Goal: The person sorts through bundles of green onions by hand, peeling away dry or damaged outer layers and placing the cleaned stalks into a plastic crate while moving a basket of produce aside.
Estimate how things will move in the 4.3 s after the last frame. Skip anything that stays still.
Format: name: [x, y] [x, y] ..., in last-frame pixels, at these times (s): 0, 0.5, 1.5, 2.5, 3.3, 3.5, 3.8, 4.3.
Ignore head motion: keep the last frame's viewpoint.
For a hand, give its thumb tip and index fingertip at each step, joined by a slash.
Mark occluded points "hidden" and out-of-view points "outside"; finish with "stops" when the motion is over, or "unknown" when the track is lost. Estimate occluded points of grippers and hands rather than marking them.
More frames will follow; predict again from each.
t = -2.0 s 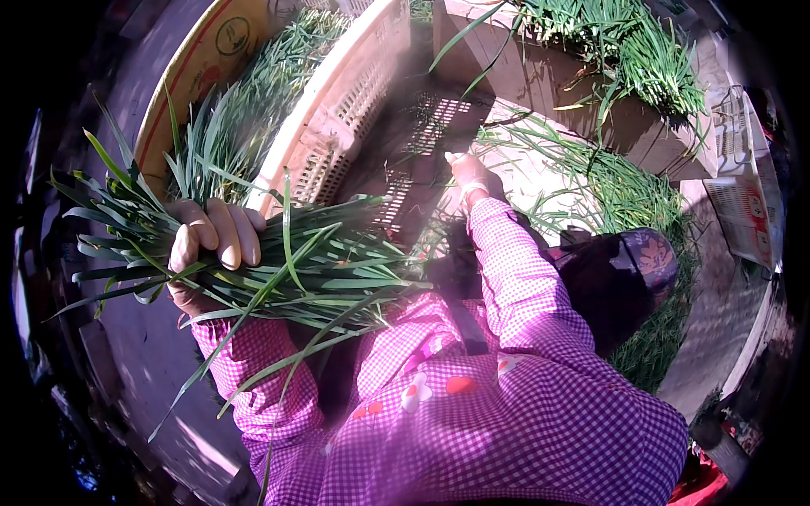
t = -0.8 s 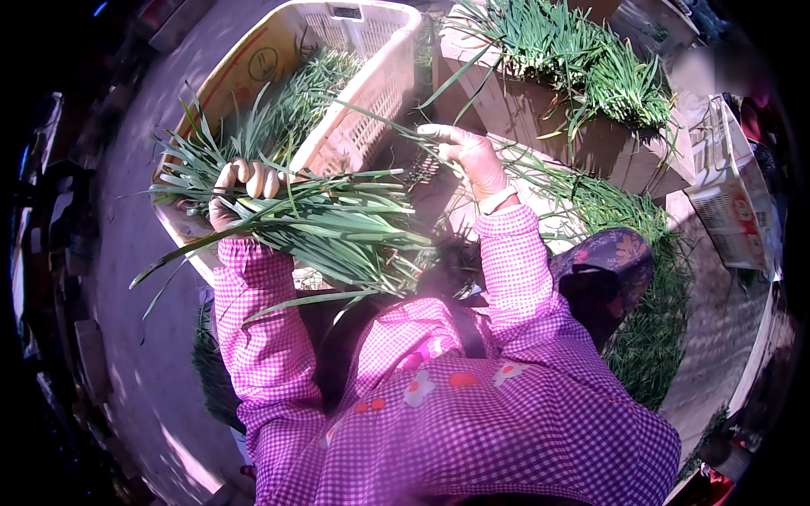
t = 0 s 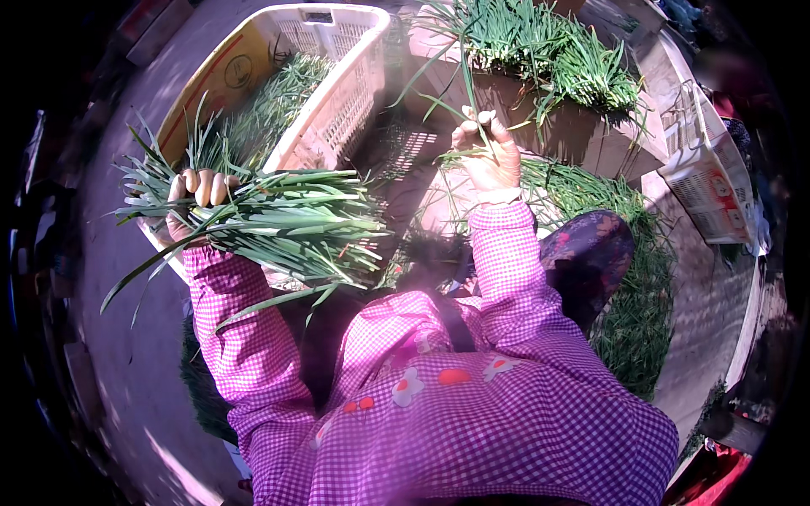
bunch of green onions: [259, 218] [267, 213] [281, 224] [270, 192] [262, 180] [273, 179] [274, 183] [229, 178]
left hand: [176, 177]/[186, 194] [190, 172]/[202, 185] [215, 172]/[229, 189] [187, 181]/[197, 172] [200, 175]/[214, 167] [215, 173]/[229, 165] [217, 169]/[230, 163] [168, 207]/[173, 194]
right hand: [499, 119]/[486, 117] [512, 115]/[492, 125] [374, 171]/[387, 197] [369, 184]/[355, 163] [431, 140]/[419, 145] [358, 185]/[348, 165] [355, 191]/[344, 166] [425, 152]/[433, 126]

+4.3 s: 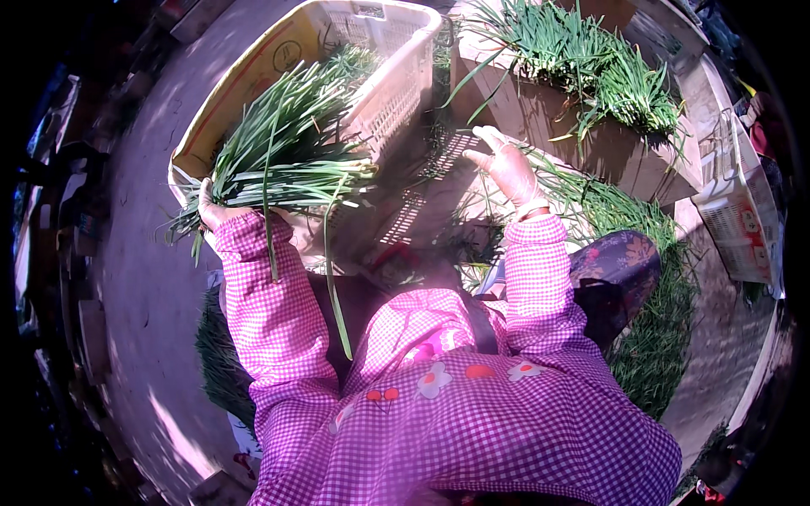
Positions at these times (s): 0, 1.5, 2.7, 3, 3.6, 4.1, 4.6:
left hand: [208, 179]/[214, 167] [189, 180]/[197, 164] unknown
right hand: [468, 153]/[478, 129] [437, 175]/[433, 180] [381, 197]/[368, 191] [459, 150]/[452, 155] [476, 139]/[485, 141] [454, 136]/[446, 141] [434, 169]/[429, 175]

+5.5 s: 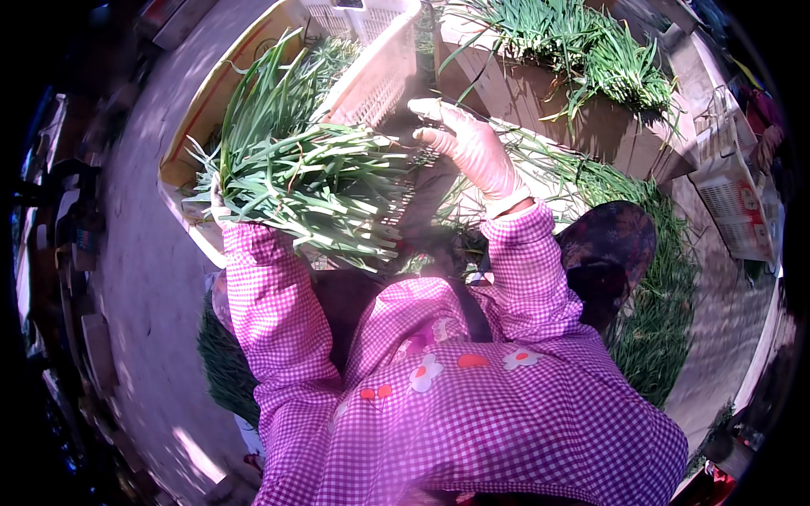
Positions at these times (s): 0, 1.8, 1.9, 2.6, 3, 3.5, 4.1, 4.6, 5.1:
bunch of green onions: hidden [267, 158] [270, 156] [276, 163] [274, 166] [292, 173] [281, 181] [286, 202] [287, 206]
right hand: [419, 135]/[416, 111] [430, 130]/[426, 130] [411, 143]/[409, 141] [388, 161]/[383, 152] [481, 106]/[479, 100] [402, 160]/[391, 148] [486, 99]/[471, 98] [485, 101]/[474, 96] [418, 136]/[405, 131]

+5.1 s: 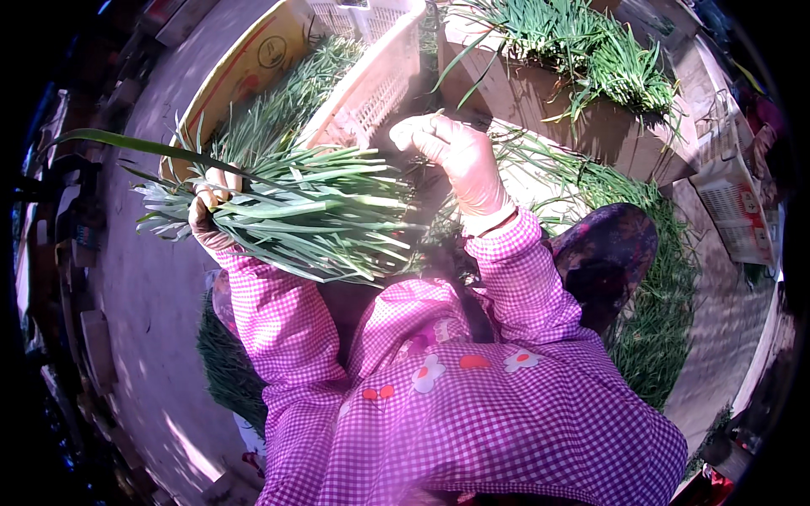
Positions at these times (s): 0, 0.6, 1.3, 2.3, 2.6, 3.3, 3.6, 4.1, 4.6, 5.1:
bunch of green onions: [289, 206] [283, 212] [278, 202] [285, 192] stops
left hand: [195, 204]/[208, 209] [187, 218]/[198, 211] [185, 204]/[198, 205] [211, 189]/[224, 200] [204, 191]/[219, 202] [214, 187]/[226, 189] [209, 191]/[221, 197] [219, 184]/[223, 167] [210, 178]/[225, 174] [199, 186]/[221, 184]
right hand: [420, 137]/[406, 132] [459, 113]/[451, 119] [472, 121]/[474, 107] [415, 139]/[403, 134] [463, 120]/[453, 109] [382, 172]/[377, 156] [475, 109]/[459, 107] [386, 179]/[373, 163] [421, 161]/[408, 139] [584, 104]/[559, 97]

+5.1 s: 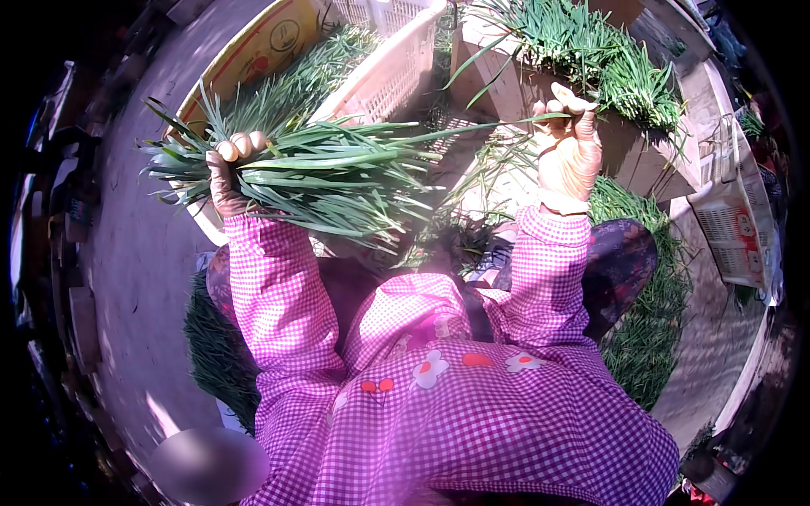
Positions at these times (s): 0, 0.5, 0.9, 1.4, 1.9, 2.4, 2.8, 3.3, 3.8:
bunch of green onions: [294, 171] [297, 164] [298, 165] [301, 164] [303, 168] [307, 172] [314, 170] [304, 166] [304, 167]
left hand: [205, 157]/[227, 156] [237, 144]/[249, 146] [224, 149]/[241, 156] [220, 148]/[237, 156] [220, 151]/[236, 161] [226, 148]/[242, 159] [232, 147]/[248, 158] [213, 165]/[228, 165] [217, 160]/[230, 167]
right hand: [598, 113]/[574, 104] [425, 178]/[417, 175] [421, 153]/[426, 150] [425, 155]/[424, 139] [449, 141]/[442, 142] [408, 168]/[402, 155] [432, 147]/[420, 138] [534, 117]/[530, 108] [433, 148]/[432, 135]

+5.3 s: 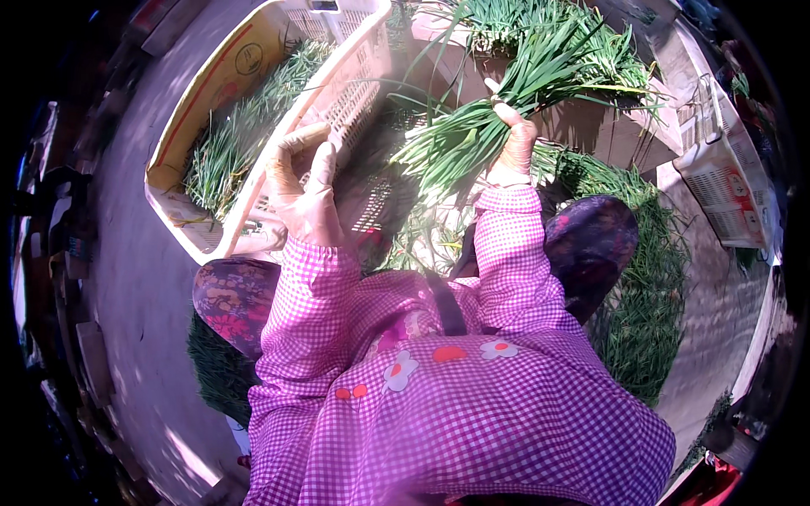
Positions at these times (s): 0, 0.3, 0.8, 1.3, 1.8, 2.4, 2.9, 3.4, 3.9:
bunch of green onions: [500, 111] [498, 91] [537, 120] [534, 122] [510, 141] [481, 150] [435, 133] [406, 114] [399, 165]
left hand: [339, 144]/[327, 127] [436, 170]/[422, 153] [309, 161]/[298, 150] [416, 185]/[403, 151] [381, 164]/[388, 149] [361, 176]/[427, 165] [397, 226]/[418, 167] [426, 184]/[413, 158] [422, 196]/[420, 189]
right hand: [498, 106]/[491, 86] [473, 107]/[470, 88] [573, 125]/[564, 83] [569, 107]/[551, 85] [560, 122]/[540, 95] [517, 135]/[462, 90] [427, 127]/[419, 116] [405, 132]/[400, 124] [410, 174]/[410, 151]

